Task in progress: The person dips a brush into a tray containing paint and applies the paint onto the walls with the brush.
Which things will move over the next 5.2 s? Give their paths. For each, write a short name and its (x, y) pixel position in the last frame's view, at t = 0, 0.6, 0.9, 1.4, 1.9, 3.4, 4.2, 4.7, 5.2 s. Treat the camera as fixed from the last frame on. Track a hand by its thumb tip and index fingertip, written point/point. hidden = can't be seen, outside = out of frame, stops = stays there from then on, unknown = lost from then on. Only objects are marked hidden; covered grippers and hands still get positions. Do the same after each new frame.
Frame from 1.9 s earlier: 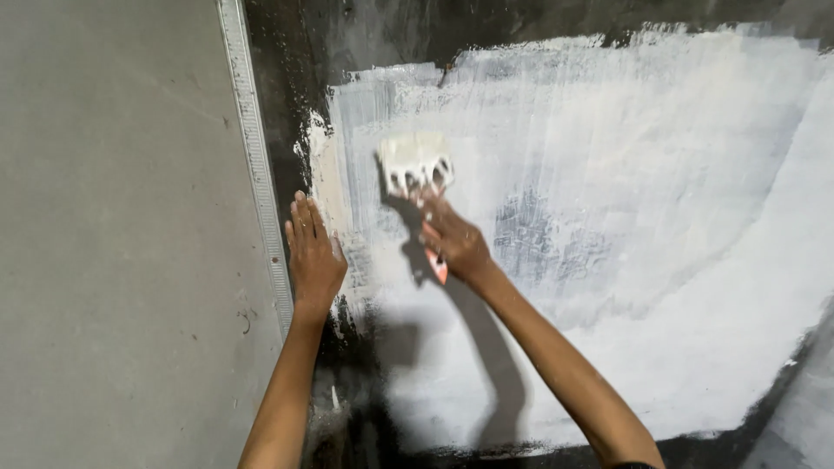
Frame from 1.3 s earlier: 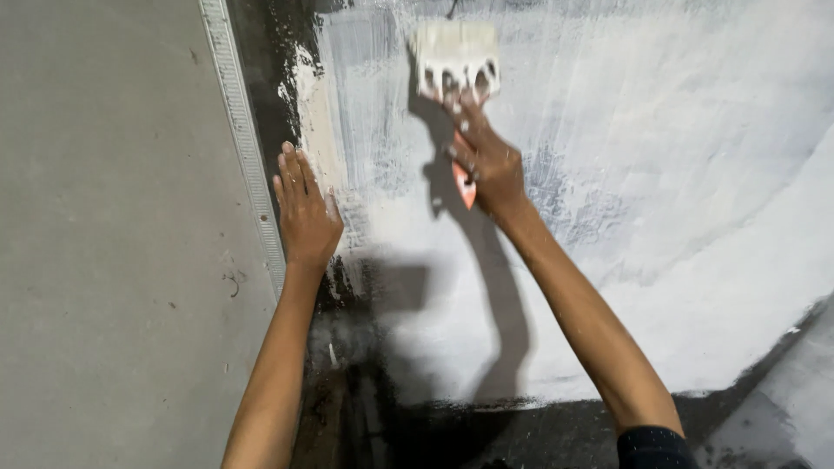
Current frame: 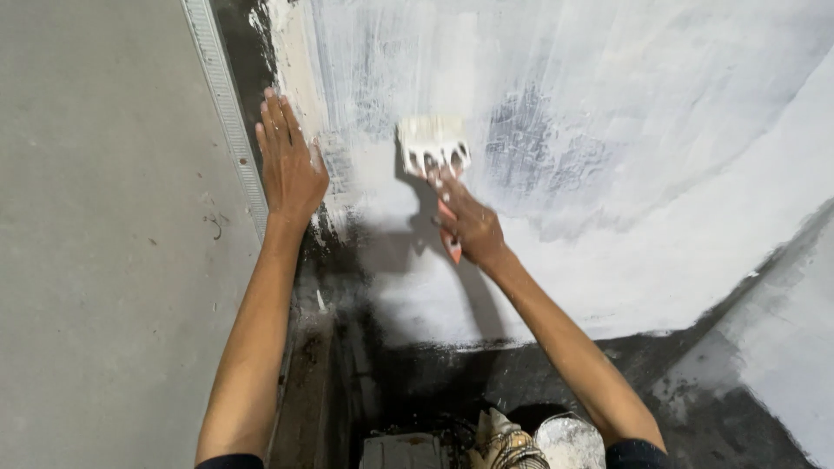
wide paint brush with orange handle: (437, 163) (440, 215) (434, 295) (446, 401) (460, 429) outside outside outside outside
left hand: (312, 145)/(277, 99) (357, 208)/(345, 175) (389, 294)/(375, 267) (416, 421)/(399, 394) (428, 466)/(411, 433) outside outside outside outside
right hand: (441, 209)/(434, 208) (439, 251)/(436, 253) (440, 330)/(435, 326) (460, 443)/(449, 431) outside/(464, 464) outside outside outside outside

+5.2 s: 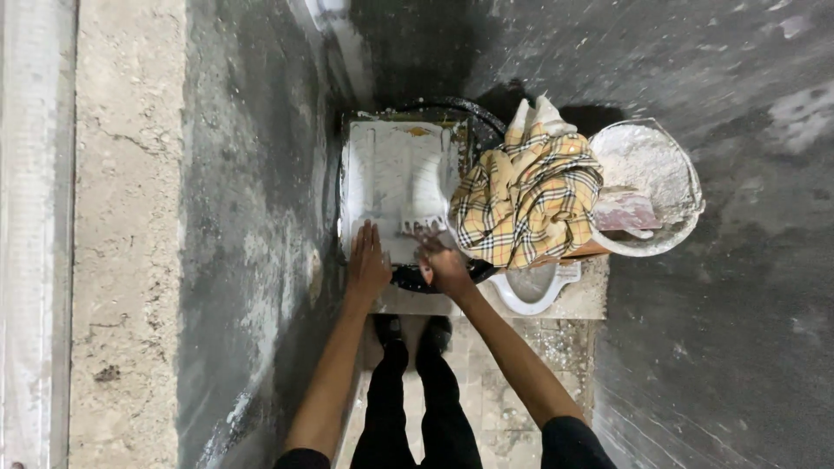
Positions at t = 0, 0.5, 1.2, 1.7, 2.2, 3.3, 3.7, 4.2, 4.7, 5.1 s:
wide paint brush with orange handle: (422, 228) (417, 196) (426, 197) (453, 182) (678, 242) outside outside hidden hidden outside
left hand: (387, 253)/(373, 225) (389, 252)/(374, 223) (385, 213)/(366, 181) (394, 207)/(368, 163) (567, 236)/(564, 182) outside outside outside unknown
right hand: (422, 262)/(413, 247) (414, 224)/(408, 210) (430, 245)/(421, 236) (460, 244)/(441, 230) (642, 305)/(641, 279) outside outside outside unknown

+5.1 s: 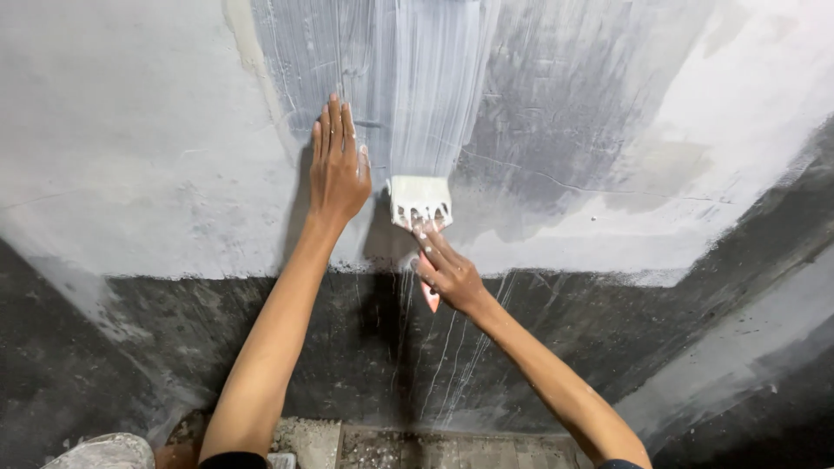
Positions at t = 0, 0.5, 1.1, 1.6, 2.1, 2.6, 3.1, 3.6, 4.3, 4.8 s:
wide paint brush with orange handle: (422, 219) (434, 138) (446, 50) (430, 105) (425, 187) outside (411, 154) (404, 225) (410, 212) (422, 139)
left hand: (360, 149)/(341, 103) (360, 112)/(344, 60) (365, 105)/(347, 50) (359, 114)/(340, 64) (359, 118)/(338, 63) (354, 110)/(332, 53) (339, 136)/(318, 87) (333, 159)/(316, 112) (343, 163)/(326, 117) (339, 167)/(320, 122)
right hand: (428, 247)/(426, 256) (435, 180)/(427, 183) (447, 106)/(437, 115) (435, 150)/(428, 158) (430, 225)/(422, 224) (423, 48)/(415, 41) (418, 194)/(415, 205) (400, 268)/(394, 260) (414, 252)/(406, 247) (418, 184)/(408, 182)

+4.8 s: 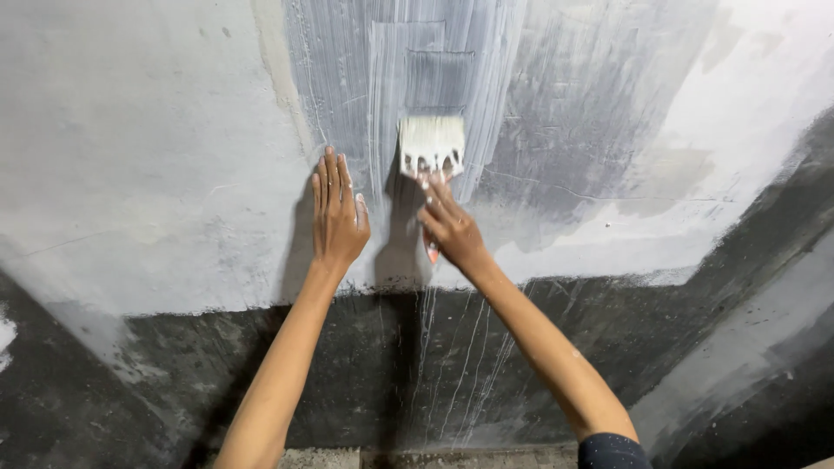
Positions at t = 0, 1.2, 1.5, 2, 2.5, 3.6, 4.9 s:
wide paint brush with orange handle: (431, 164) (437, 192) (459, 121) (434, 165) (416, 265) (493, 148) (498, 94)
left hand: (356, 196)/(337, 155) (371, 175)/(356, 131) (375, 161)/(360, 115) (368, 171)/(351, 128) (359, 176)/(342, 135) (422, 198)/(409, 155) (419, 180)/(402, 138)
right hand: (430, 207)/(421, 205) (441, 228)/(439, 237) (461, 166)/(452, 173) (440, 201)/(435, 211) (426, 299)/(425, 303) (491, 189)/(485, 197) (499, 139)/(491, 153)

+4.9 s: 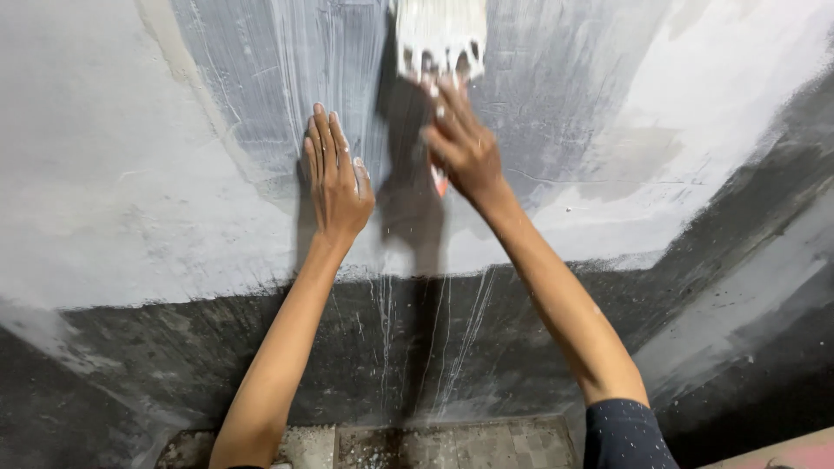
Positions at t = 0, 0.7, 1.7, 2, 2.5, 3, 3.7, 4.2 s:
wide paint brush with orange handle: (440, 63) (443, 61) (475, 231) (512, 135) (490, 245) (513, 94) (530, 139) (578, 83)
left hand: (355, 163)/(328, 115) (370, 163)/(346, 112) (420, 174)/(408, 128) (434, 181)/(420, 134) (438, 193)/(426, 146) (445, 173)/(431, 125) (460, 177)/(446, 130) (484, 180)/(475, 129)
right hand: (443, 116)/(435, 132) (435, 127)/(435, 140) (474, 264)/(476, 271) (503, 180)/(506, 191) (490, 281)/(498, 290) (503, 144)/(501, 155) (527, 171)/(524, 191) (562, 135)/(564, 147)

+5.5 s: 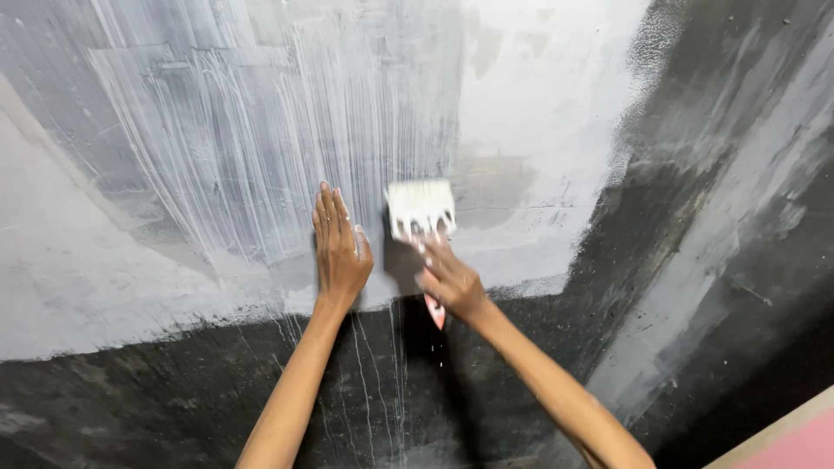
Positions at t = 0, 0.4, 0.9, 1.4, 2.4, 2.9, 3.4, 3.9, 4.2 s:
wide paint brush with orange handle: (424, 228) (383, 143) (396, 118) (411, 254) (432, 84) (427, 148) (421, 208) (449, 97) (442, 257)
left hand: (355, 229)/(331, 191) (349, 230)/(325, 190) (349, 214)/(320, 173) (350, 219)/(328, 177) (343, 183)/(318, 135) (348, 195)/(325, 149) (356, 190)/(334, 144) (364, 206)/(341, 160) (359, 214)/(337, 168)
right hand: (421, 260)/(428, 272) (381, 187)/(382, 197) (394, 174)/(397, 177) (410, 288)/(419, 299) (429, 138)/(433, 153) (424, 194)/(419, 201) (422, 242)/(426, 255) (447, 146)/(447, 160) (447, 276)/(448, 291)

